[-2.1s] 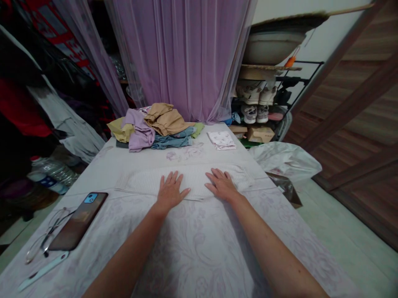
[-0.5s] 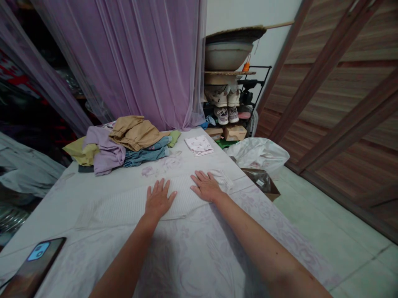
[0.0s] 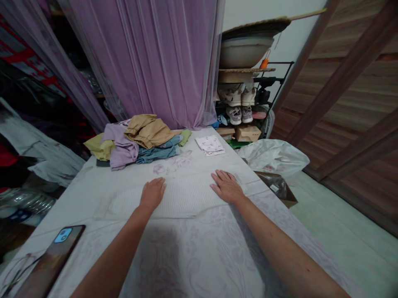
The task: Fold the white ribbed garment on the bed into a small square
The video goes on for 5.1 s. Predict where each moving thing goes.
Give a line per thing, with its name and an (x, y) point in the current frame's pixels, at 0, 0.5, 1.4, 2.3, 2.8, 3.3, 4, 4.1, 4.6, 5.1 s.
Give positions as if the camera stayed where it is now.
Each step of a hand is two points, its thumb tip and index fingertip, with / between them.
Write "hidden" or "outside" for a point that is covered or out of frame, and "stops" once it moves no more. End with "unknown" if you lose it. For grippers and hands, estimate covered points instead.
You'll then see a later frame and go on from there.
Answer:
left hand: (165, 186)/(166, 181) (160, 186)/(161, 185) (159, 187)/(156, 184) (115, 202)/(115, 197) (104, 212)/(112, 209) (111, 200)/(113, 193) (107, 202)/(101, 209) (105, 201)/(99, 209) (113, 200)/(112, 189) (144, 202)/(142, 190)
right hand: (212, 185)/(212, 175) (212, 185)/(212, 176) (167, 200)/(167, 187) (166, 188)/(165, 175) (171, 190)/(170, 181) (175, 182)/(175, 182) (174, 181)/(175, 182) (174, 182)/(175, 182) (170, 184)/(169, 177) (166, 200)/(168, 186)

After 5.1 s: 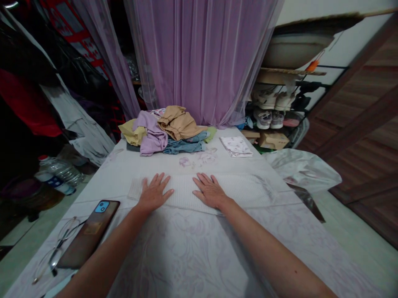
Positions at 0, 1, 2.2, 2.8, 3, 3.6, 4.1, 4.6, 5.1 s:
white ribbed garment: (193, 190) (193, 190) (203, 187) (202, 197) (202, 196) (200, 193) (198, 190) (203, 193) (207, 192)
left hand: (171, 189)/(168, 177) (164, 191)/(162, 181) (142, 189)/(146, 186) (147, 185)/(149, 184) (148, 185)/(152, 180) (189, 197)/(187, 184) (196, 198)/(189, 184) (202, 197)/(200, 185) (214, 198)/(207, 183)
right hand: (193, 191)/(193, 179) (240, 190)/(236, 182) (267, 194)/(258, 187) (254, 180)/(252, 179) (260, 179)/(260, 178) (268, 186)/(273, 181) (270, 185)/(271, 186) (274, 190)/(275, 192) (276, 188)/(277, 190)

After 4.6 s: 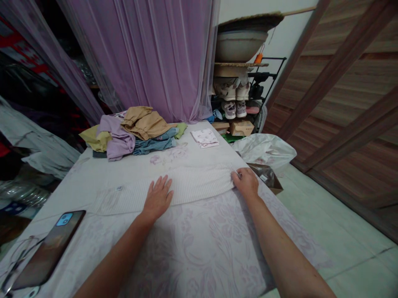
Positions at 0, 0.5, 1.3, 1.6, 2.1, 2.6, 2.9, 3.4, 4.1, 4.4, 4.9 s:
white ribbed garment: (176, 187) (179, 185) (176, 187) (176, 187) (175, 189) (177, 189) (177, 188) (171, 184) (169, 187) stops
left hand: (171, 190)/(170, 180) (183, 189)/(177, 176) (187, 180)/(187, 171) (187, 180)/(186, 171) (161, 188)/(162, 179) (109, 195)/(107, 188) (107, 199)/(103, 196) (107, 191)/(106, 193) (103, 199)/(105, 197) (129, 196)/(131, 187) (137, 198)/(135, 186)
right hand: (234, 172)/(236, 173) (235, 170)/(237, 172) (197, 185)/(196, 174) (214, 180)/(212, 171) (225, 170)/(232, 168) (226, 170)/(233, 167) (225, 162)/(229, 160) (215, 165)/(217, 155) (172, 184)/(173, 176) (155, 193)/(156, 182) (167, 180)/(169, 170)

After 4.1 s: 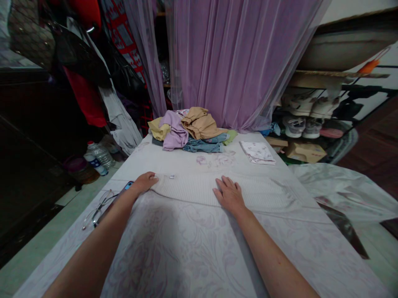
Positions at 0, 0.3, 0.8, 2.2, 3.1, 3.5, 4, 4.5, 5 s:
left hand: (156, 180)/(156, 178) (176, 186)/(178, 178) (181, 190)/(180, 178) (229, 207)/(233, 201) (229, 207)/(232, 200) (231, 213)/(235, 200) (233, 213)/(236, 200) (227, 212)/(229, 196) (211, 205)/(211, 190)
right hand: (216, 190)/(216, 181) (200, 192)/(200, 181) (212, 184)/(214, 174) (298, 207)/(286, 199) (300, 204)/(290, 197) (295, 200)/(291, 197) (255, 206)/(249, 194) (251, 212)/(251, 198) (239, 212)/(239, 197)

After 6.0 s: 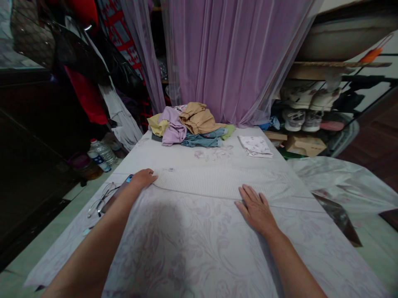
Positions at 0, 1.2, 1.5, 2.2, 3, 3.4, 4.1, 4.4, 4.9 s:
left hand: (155, 177)/(153, 176) (155, 171)/(153, 171) (171, 177)/(170, 169) (174, 179)/(172, 169) (174, 179)/(172, 170) (174, 179)/(172, 169) (177, 185)/(177, 176) (178, 186)/(178, 176) (159, 177)/(153, 170)
right hand: (237, 202)/(237, 188) (238, 202)/(238, 189) (229, 197)/(227, 185) (212, 174)/(214, 166) (239, 181)/(241, 172) (249, 182)/(252, 174) (216, 190)/(216, 181) stops

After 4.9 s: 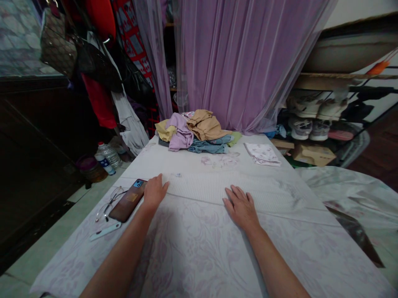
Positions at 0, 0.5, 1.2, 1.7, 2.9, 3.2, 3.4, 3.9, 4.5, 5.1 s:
white ribbed garment: (218, 190) (220, 190) (227, 188) (244, 188) (236, 189) (236, 189) (235, 189) (237, 185) (233, 180) (235, 176)
left hand: (166, 182)/(160, 175) (168, 182)/(161, 179) (191, 172)/(188, 168) (232, 188)/(231, 182) (204, 181)/(203, 174) (207, 178)/(210, 172) (207, 177)/(209, 175) (216, 198)/(213, 175) (203, 193)/(202, 181) (211, 197)/(208, 181)
right hand: (226, 199)/(226, 190) (226, 200)/(225, 190) (238, 196)/(232, 191) (239, 181)/(232, 188) (241, 185)/(241, 179) (241, 186)/(241, 180) (241, 187)/(241, 180) (236, 172)/(237, 167) (238, 169)/(238, 163) (244, 161)/(242, 156)

